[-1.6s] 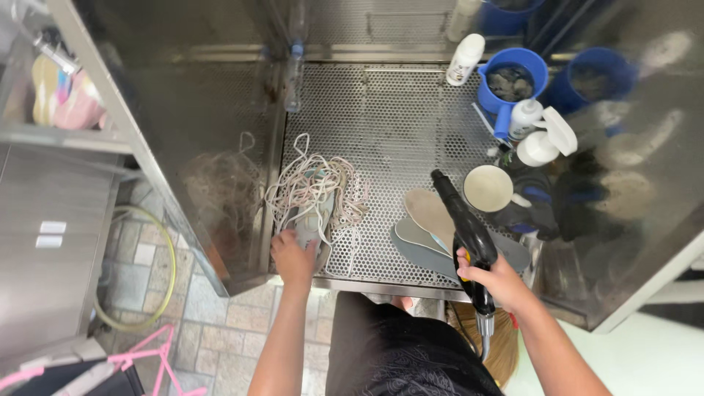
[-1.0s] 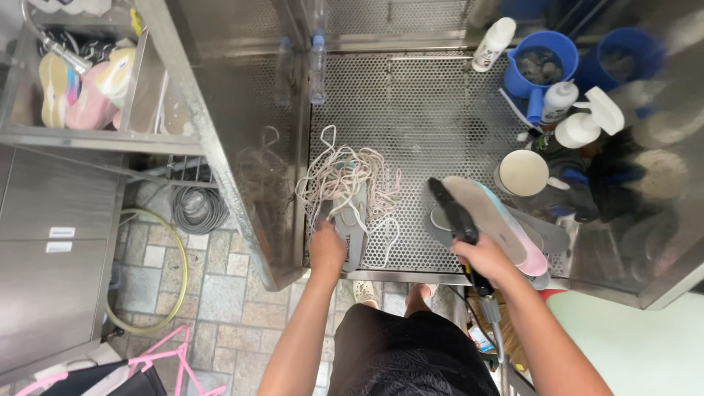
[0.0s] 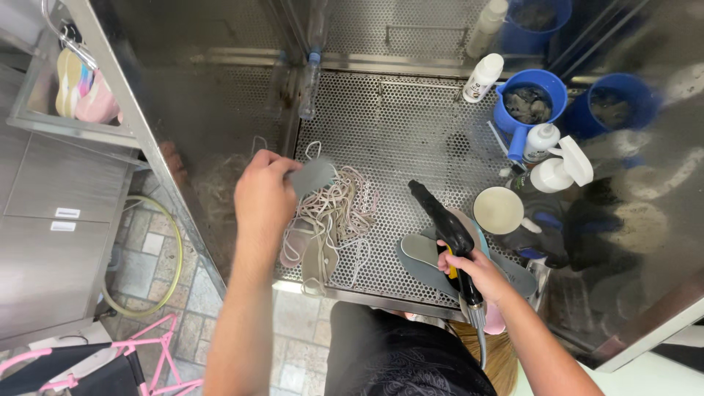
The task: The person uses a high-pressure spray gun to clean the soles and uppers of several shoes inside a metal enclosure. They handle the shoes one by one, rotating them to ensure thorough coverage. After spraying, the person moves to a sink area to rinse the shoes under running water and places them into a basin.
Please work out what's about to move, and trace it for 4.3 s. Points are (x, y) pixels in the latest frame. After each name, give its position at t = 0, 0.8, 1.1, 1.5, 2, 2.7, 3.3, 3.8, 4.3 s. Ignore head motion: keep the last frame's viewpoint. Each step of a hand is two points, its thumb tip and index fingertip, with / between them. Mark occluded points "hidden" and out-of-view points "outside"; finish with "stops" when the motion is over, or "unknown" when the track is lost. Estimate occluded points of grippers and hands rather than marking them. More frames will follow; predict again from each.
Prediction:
black spray gun: (450, 233) (426, 236) (411, 224) (414, 214) (407, 202) (408, 213) (416, 203) (451, 241) (423, 233)
light gray FuelCell insole: (309, 177) (380, 169) (379, 166) (379, 166) (379, 168) (379, 167) (385, 171) (394, 156) (387, 171)
left hand: (284, 179)/(294, 172) (396, 237)/(398, 210) (394, 233)/(400, 210) (391, 237)/(398, 213) (390, 236)/(398, 213) (390, 239)/(397, 212) (394, 224)/(400, 212) (395, 150)/(395, 140) (397, 227)/(403, 200)
right hand: (450, 257)/(439, 245) (415, 253)/(425, 276) (401, 236)/(408, 257) (403, 222)/(409, 243) (396, 214)/(401, 235) (398, 224)/(407, 244) (404, 217)/(407, 228) (434, 257)/(436, 264) (410, 248)/(417, 266)

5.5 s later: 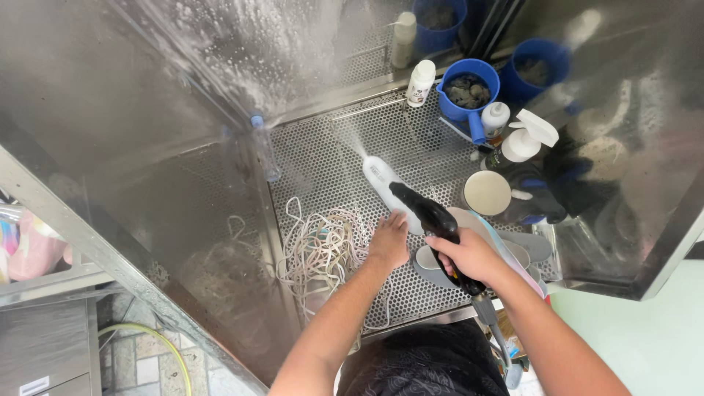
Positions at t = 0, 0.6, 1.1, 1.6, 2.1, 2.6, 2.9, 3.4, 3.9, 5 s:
black spray gun: (436, 222) (457, 233) (484, 247) (504, 255) (489, 226) (457, 202) (455, 203) (451, 212) (446, 215) (460, 210)
light gray FuelCell insole: (392, 192) (384, 196) (404, 203) (435, 226) (503, 233) stops
beige insole: hidden hidden hidden hidden (340, 301) (322, 297) (319, 292) (367, 298) (369, 295) (271, 226)
left hand: (403, 244)/(404, 221) (394, 226)/(390, 214) (378, 224)/(372, 207) (402, 214)/(397, 201) (327, 267)/(318, 260) (324, 297)/(313, 296) (295, 277)/(282, 270) (361, 294)/(343, 287) (347, 267)/(318, 246) (242, 245)/(227, 244)
right hand: (429, 240)/(439, 254) (451, 253)/(452, 259) (476, 272)/(472, 266) (495, 285)/(491, 269) (492, 254)/(483, 251) (464, 227)/(455, 224) (459, 228)/(452, 225) (450, 233)/(446, 232) (446, 238)/(441, 238) (460, 232)/(456, 232)

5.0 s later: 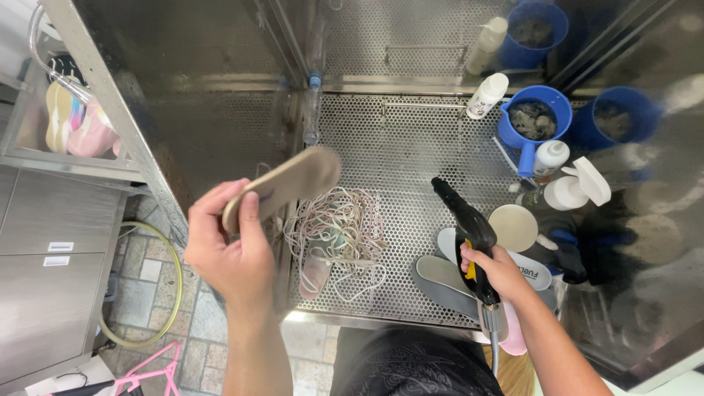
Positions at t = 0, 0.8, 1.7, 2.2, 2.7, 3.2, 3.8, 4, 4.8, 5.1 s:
black spray gun: (474, 231) (461, 248) (450, 218) (443, 205) (435, 216) (431, 205) (415, 197) (416, 192) (440, 220) (432, 238)
beige insole: (283, 185) (392, 182) (398, 188) (398, 187) (394, 184) (395, 186) (392, 186) (392, 185) (391, 185) (391, 205)
left hand: (253, 195)/(239, 189) (419, 245)/(422, 218) (410, 256)/(419, 224) (407, 255)/(418, 224) (407, 256)/(418, 224) (409, 255)/(418, 225) (410, 256)/(416, 230) (409, 254)/(416, 230) (403, 242)/(414, 212) (396, 259)/(412, 236)
right hand: (466, 253)/(463, 251) (455, 266)/(461, 279) (440, 229)/(449, 247) (433, 219)/(442, 238) (426, 226)/(436, 244) (423, 221)/(431, 238) (407, 209)/(417, 224) (407, 204)/(415, 219) (429, 234)/(435, 249) (422, 253)/(434, 271)

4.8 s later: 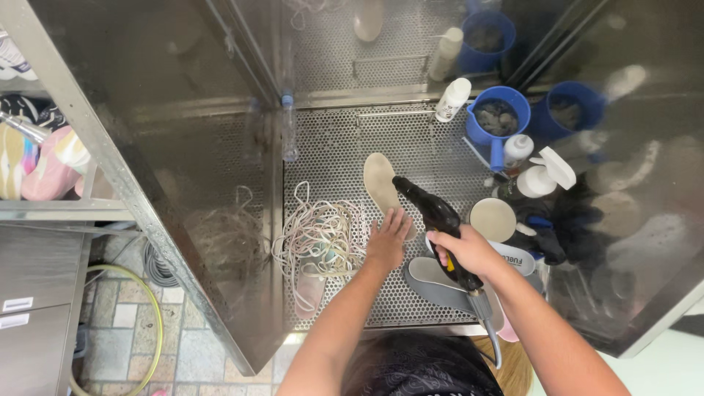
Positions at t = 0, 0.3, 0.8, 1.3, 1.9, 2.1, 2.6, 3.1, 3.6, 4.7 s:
black spray gun: (440, 220) (434, 239) (429, 225) (422, 226) (424, 220) (423, 218) (461, 248) (484, 256) (457, 262) (434, 234)
beige insole: (385, 192) (387, 212) (386, 212) (386, 213) (387, 212) (388, 212) (389, 213) (385, 179) (381, 197) (386, 203)
left hand: (402, 247)/(410, 217) (396, 265)/(409, 240) (392, 266)/(408, 240) (393, 270)/(408, 241) (391, 273)/(408, 242) (393, 272)/(409, 242) (403, 237)/(416, 220) (384, 179)/(377, 171) (399, 253)/(401, 227) (395, 261)/(403, 238)
right hand: (431, 235)/(439, 249) (426, 254)/(440, 270) (421, 239)/(429, 256) (413, 237)/(422, 255) (414, 231)/(423, 248) (413, 232)/(423, 248) (449, 265)/(452, 275) (474, 275)/(475, 285) (447, 275)/(463, 293) (424, 248)/(435, 264)

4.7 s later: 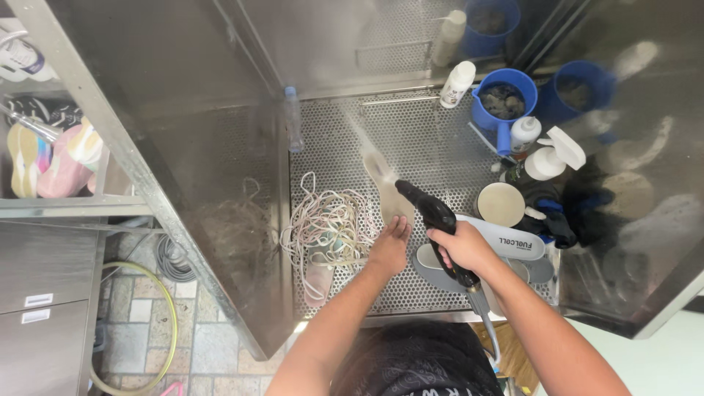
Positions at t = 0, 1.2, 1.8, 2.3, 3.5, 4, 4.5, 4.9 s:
black spray gun: (438, 219) (421, 197) (458, 254) (439, 243) (417, 194) (430, 209) (455, 233) (448, 235)
right hand: (429, 234)/(440, 249) (416, 212)/(424, 227) (450, 271)/(463, 287) (431, 256)/(444, 276) (411, 208)/(421, 221) (423, 224)/(437, 242) (447, 249)/(458, 265) (440, 249)/(453, 265)

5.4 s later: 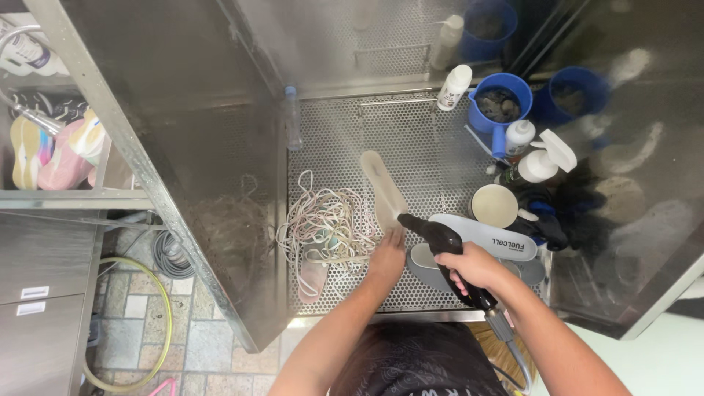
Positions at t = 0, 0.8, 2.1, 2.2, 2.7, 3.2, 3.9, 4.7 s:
black spray gun: (443, 243) (473, 236) (444, 222) (440, 214) (439, 206) (433, 208) (430, 197) (494, 242)
left hand: (396, 253)/(399, 232) (400, 220)/(408, 207) (405, 251)/(410, 222) (406, 255)/(409, 223) (399, 250)/(408, 222) (399, 250)/(408, 223) (402, 248)/(409, 223) (414, 221)/(392, 207)
right hand: (436, 258)/(449, 271) (464, 258)/(466, 262) (436, 239)/(447, 251) (431, 229)/(443, 243) (430, 220)/(439, 233) (427, 223)/(437, 233) (425, 212)/(436, 223) (484, 266)/(483, 263)

